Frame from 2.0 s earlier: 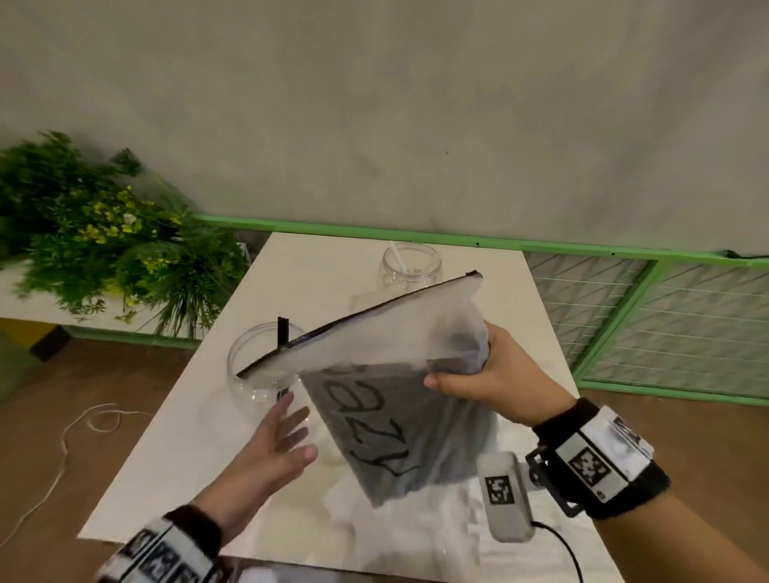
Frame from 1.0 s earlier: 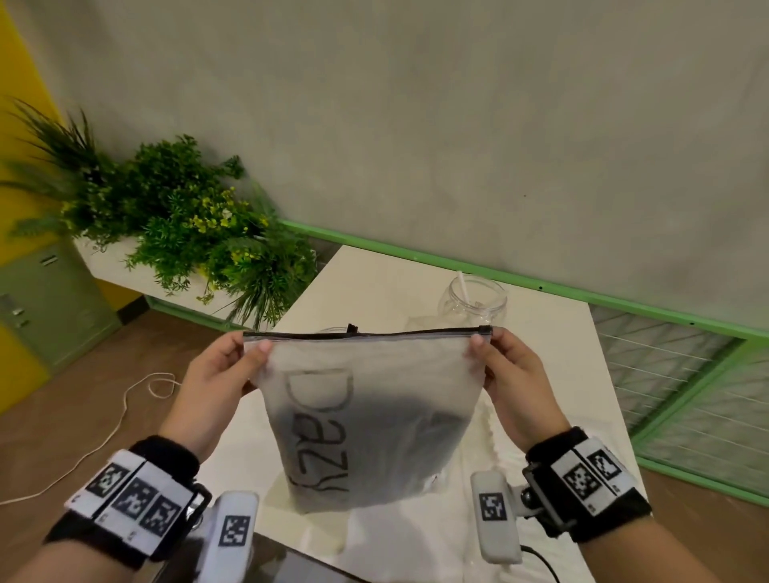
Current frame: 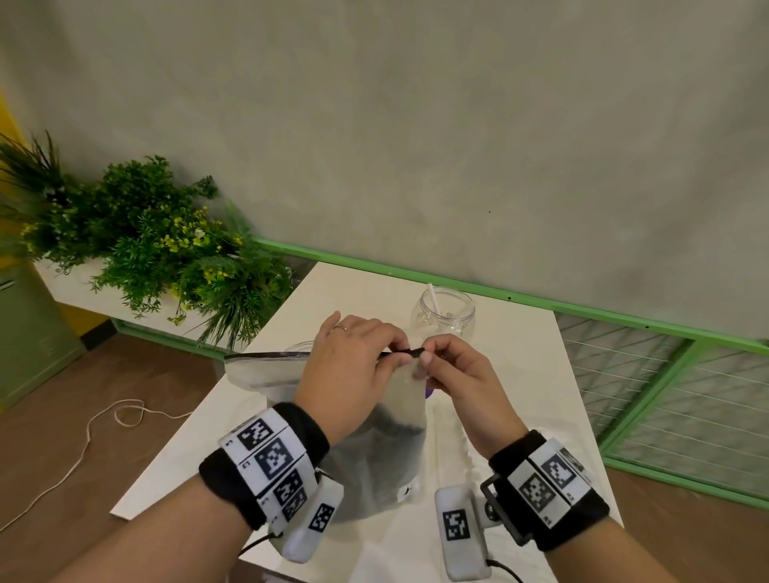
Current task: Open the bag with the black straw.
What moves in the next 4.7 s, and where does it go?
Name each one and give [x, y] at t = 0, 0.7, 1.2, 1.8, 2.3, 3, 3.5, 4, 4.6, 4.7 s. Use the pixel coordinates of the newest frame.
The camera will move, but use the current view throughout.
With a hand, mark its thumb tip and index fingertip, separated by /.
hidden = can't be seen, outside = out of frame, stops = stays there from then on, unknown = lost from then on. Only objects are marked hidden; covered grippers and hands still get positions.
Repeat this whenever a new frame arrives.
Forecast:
frosted Dazy zip bag: [370, 435] [343, 428] [363, 435] [372, 438] [370, 452] [373, 456] [364, 467] [374, 469] [381, 480] [379, 482]
bundle of black straws: hidden hidden hidden hidden hidden [343, 408] [349, 413] [360, 427] [367, 444] [368, 444]
left hand: [409, 353]/[405, 354] [251, 356]/[240, 338] [338, 377]/[326, 363] [334, 381]/[326, 393] [349, 396]/[348, 378] [303, 406]/[332, 342] [366, 423]/[334, 352] [360, 453]/[341, 363] [369, 457]/[343, 416] [366, 462]/[348, 415]
right hand: [423, 355]/[421, 356] [432, 330]/[431, 329] [413, 322]/[411, 325] [401, 372]/[404, 335] [374, 396]/[412, 411] [425, 414]/[383, 402] [384, 490]/[417, 475] [433, 432]/[394, 423] [433, 444]/[399, 436] [432, 438]/[390, 414]

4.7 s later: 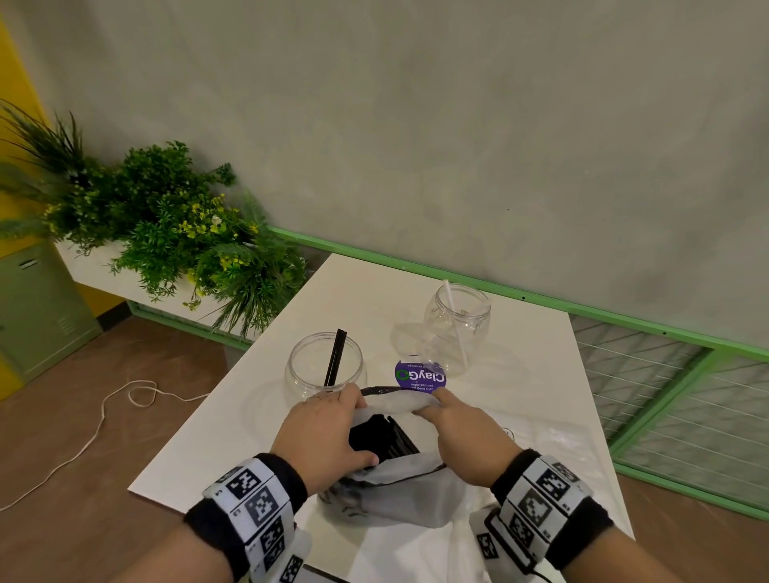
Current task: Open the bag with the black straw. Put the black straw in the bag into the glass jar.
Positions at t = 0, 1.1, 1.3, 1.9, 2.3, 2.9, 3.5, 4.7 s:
frosted Dazy zip bag: [393, 475] [375, 496] [369, 499] [333, 471] [340, 471] [336, 480] [352, 483] [338, 460]
bundle of black straws: [382, 438] [372, 458] [363, 458] [339, 431] [346, 422] [356, 429] [343, 420] [342, 388]
left hand: [381, 455]/[364, 408] [363, 440]/[363, 408] [356, 434]/[354, 403] [315, 406]/[300, 400] [304, 408]/[310, 402] [291, 433]/[309, 428] [360, 488]/[344, 399] [309, 425]/[300, 383]
right hand: [446, 435]/[404, 408] [394, 486]/[378, 441] [373, 488]/[361, 437] [376, 449]/[386, 435] [386, 441]/[398, 430] [379, 445]/[375, 411] [335, 427]/[334, 409] [382, 422]/[361, 394]

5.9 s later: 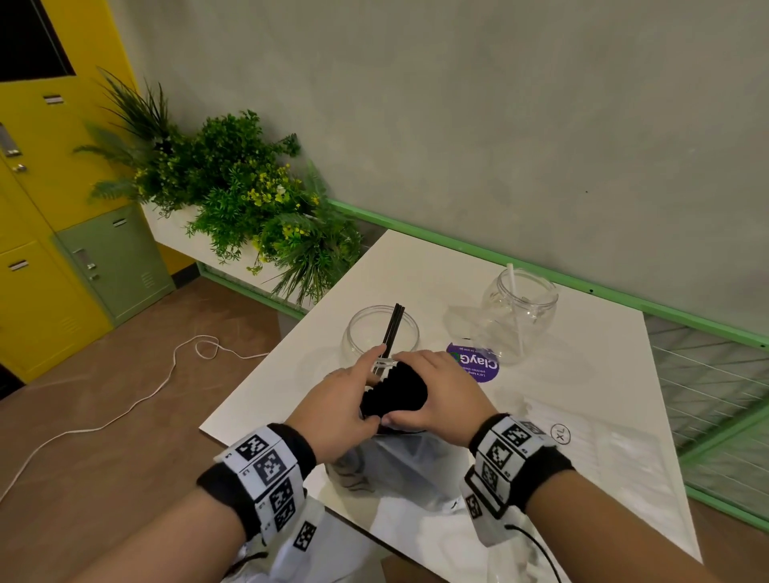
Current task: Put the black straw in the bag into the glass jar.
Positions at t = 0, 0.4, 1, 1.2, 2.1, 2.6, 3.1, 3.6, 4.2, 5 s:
bundle of black straws: [394, 392] [390, 392] [391, 392] [397, 394] [389, 405] [389, 400] [393, 395] [393, 395] [398, 399] [413, 387]
left hand: [381, 413]/[386, 339] [366, 392]/[371, 359] [371, 391]/[379, 372] [365, 402]/[353, 386] [366, 397]/[373, 366] [369, 406]/[359, 382] [370, 399]/[374, 363] [356, 399]/[367, 383] [383, 440]/[378, 392] [369, 433]/[385, 427]
right hand: [384, 420]/[392, 356] [408, 397]/[407, 372] [400, 398]/[413, 384] [407, 398]/[409, 364] [375, 427]/[373, 369] [400, 398]/[389, 356] [378, 407]/[371, 368] [392, 380]/[392, 362] [392, 378]/[392, 358] [409, 475]/[412, 449]

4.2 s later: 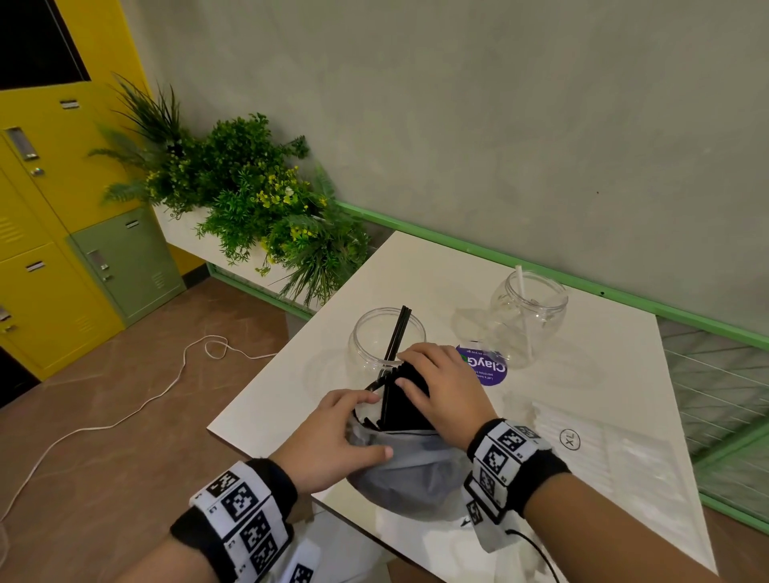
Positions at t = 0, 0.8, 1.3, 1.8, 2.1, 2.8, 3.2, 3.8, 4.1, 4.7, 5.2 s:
frosted Dazy zip bag: [408, 463] [402, 464] [410, 465] [411, 464] [408, 468] [420, 469] [429, 470] [422, 451] [416, 453] [409, 447] [408, 444]
bundle of black straws: [404, 403] [420, 391] [422, 394] [420, 391] [421, 393] [423, 391] [431, 405] [423, 397] [421, 403] [416, 388] [423, 385]
left hand: [389, 444]/[384, 395] [375, 437]/[391, 431] [378, 444]/[385, 447] [382, 430]/[396, 392] [384, 436]/[407, 387] [380, 430]/[408, 399] [376, 433]/[400, 400] [368, 429]/[380, 397] [368, 422]/[367, 398] [382, 401]/[370, 381] [386, 418]/[366, 369]
right hand: [399, 381]/[398, 361] [415, 479]/[418, 454] [416, 467]/[416, 451] [413, 449]/[419, 406] [405, 452]/[414, 405] [420, 440]/[434, 428] [470, 409]/[469, 394] [475, 390]/[466, 377] [477, 394]/[470, 380] [422, 432]/[420, 402] [419, 429]/[429, 430]

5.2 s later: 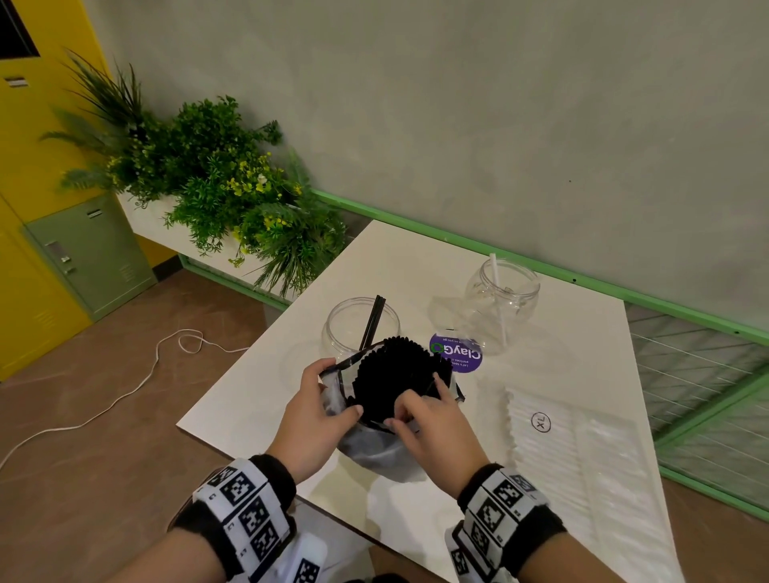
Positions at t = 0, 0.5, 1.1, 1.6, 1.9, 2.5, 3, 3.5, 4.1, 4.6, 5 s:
frosted Dazy zip bag: [380, 433] [378, 430] [396, 433] [375, 431] [387, 432] [378, 434] [373, 433] [382, 433] [400, 434] [392, 439] [378, 429]
bundle of black straws: [395, 374] [407, 358] [398, 372] [402, 366] [395, 375] [398, 372] [398, 368] [394, 375] [398, 372] [403, 367] [402, 364]
left hand: [358, 408]/[338, 360] [361, 413]/[363, 359] [356, 421]/[356, 357] [350, 419]/[356, 356] [364, 415]/[348, 359] [369, 421]/[353, 359] [380, 423]/[354, 352] [360, 415]/[349, 357] [366, 408]/[361, 407] [357, 411]/[368, 386] [373, 405]/[369, 385]
right hand: [391, 418]/[401, 419] [376, 415]/[380, 394] [424, 385]/[425, 350] [394, 478]/[383, 425] [425, 445]/[408, 432] [388, 437]/[394, 401] [383, 440]/[381, 405] [399, 410]/[407, 385] [433, 370]/[437, 335] [394, 433]/[392, 411] [380, 443]/[384, 403]

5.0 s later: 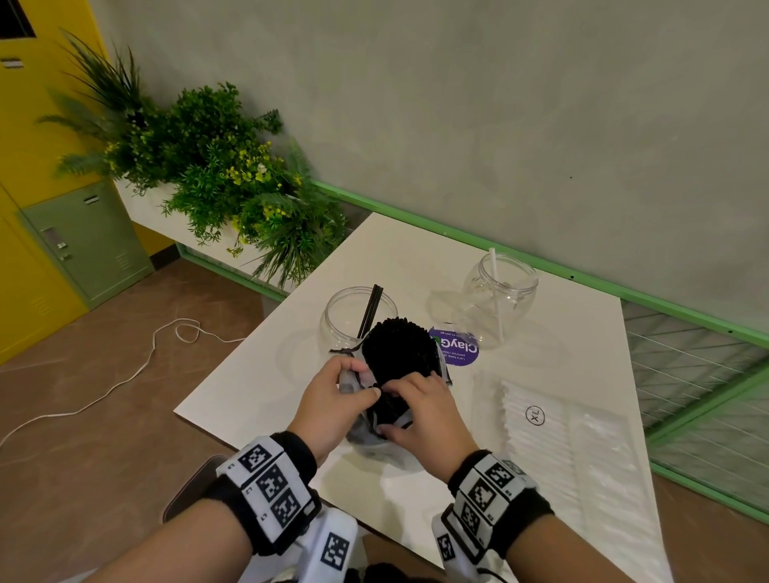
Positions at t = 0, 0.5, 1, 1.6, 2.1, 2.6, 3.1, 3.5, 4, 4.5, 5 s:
frosted Dazy zip bag: [375, 418] [373, 412] [370, 411] [376, 417] [383, 426] [385, 414] [398, 421] [387, 417] [387, 408] [388, 412] [386, 406]
left hand: [370, 394]/[366, 374] [358, 401]/[365, 373] [370, 388]/[372, 354] [369, 401]/[383, 373] [346, 404]/[351, 401] [365, 359]/[337, 386] [367, 394]/[362, 385] [355, 401]/[366, 389] [371, 403]/[379, 389] [380, 416]/[382, 403] [394, 403]/[402, 395]
right hand: [376, 432]/[381, 393] [376, 430]/[382, 398] [373, 431]/[371, 402] [376, 412]/[379, 392] [378, 408]/[384, 404] [407, 382]/[413, 370] [434, 372]/[451, 328] [412, 385]/[420, 354] [412, 430]/[408, 400] [401, 426]/[408, 429] [386, 413]/[405, 396]

